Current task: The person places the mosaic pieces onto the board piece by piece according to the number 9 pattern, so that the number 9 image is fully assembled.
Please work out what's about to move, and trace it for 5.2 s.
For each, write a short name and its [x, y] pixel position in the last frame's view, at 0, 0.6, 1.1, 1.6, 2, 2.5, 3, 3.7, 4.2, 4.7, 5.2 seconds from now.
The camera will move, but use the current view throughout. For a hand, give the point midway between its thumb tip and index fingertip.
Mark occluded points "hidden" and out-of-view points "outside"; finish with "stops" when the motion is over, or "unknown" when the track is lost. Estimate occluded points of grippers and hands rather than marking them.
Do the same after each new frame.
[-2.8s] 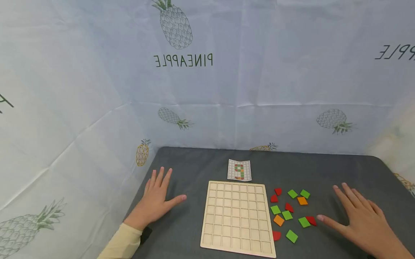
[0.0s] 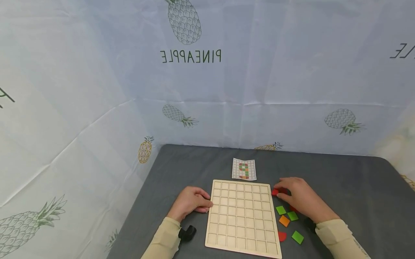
red quarter-circle tile: [275, 192] [243, 189] [234, 193] stops
right hand: [276, 196] [244, 192] [236, 196] [235, 196] [234, 197] [234, 197] [261, 190] [317, 196] [314, 197] [313, 196] [311, 195]

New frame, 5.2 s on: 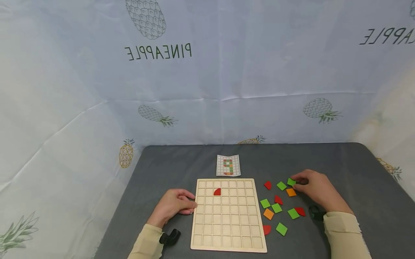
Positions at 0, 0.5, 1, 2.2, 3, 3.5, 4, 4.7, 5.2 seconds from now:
green square tile: [291, 182] [277, 183] [251, 183] [226, 191] stops
right hand: [295, 185] [279, 187] [252, 187] [228, 193] [227, 193] [227, 193] [226, 193] [247, 191] [270, 189]

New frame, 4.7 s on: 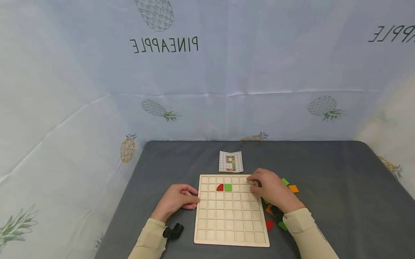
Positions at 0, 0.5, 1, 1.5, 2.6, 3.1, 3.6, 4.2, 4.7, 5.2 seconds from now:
red quarter-circle tile: [270, 182] [270, 182] [270, 180] [269, 179] [269, 180] [257, 182] [247, 184] [236, 187] stops
right hand: [250, 187] [272, 186] [272, 185] [270, 184] [270, 185] [257, 187] [246, 188] [236, 190] stops

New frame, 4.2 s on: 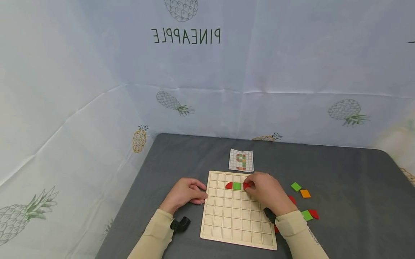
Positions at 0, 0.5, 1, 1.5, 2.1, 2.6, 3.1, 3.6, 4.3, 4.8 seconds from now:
right hand: [246, 190] [245, 189] [245, 189] [245, 189] [247, 188] [280, 187] [298, 189] [298, 189] [295, 190] [287, 190]

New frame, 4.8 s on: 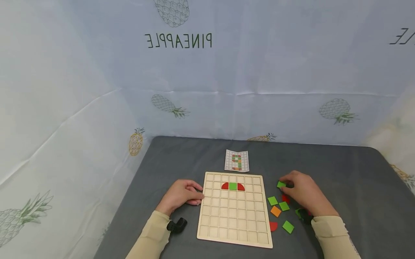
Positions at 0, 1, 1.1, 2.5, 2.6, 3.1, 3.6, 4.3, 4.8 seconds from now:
green square tile: [281, 185] [241, 186] [236, 187] [223, 193] stops
right hand: [281, 189] [241, 189] [236, 190] [223, 196] [223, 196] [224, 196] [223, 196] [223, 196] [237, 194]

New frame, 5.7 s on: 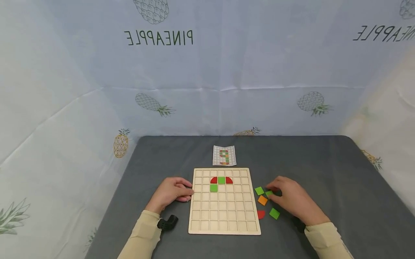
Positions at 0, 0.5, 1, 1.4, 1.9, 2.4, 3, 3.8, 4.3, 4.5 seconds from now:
green square tile: [259, 191] [259, 191] [258, 189] [258, 187] [249, 186] [235, 186] [229, 188] stops
right hand: [267, 197] [261, 194] [259, 192] [260, 191] [251, 190] [237, 190] [233, 192] stops

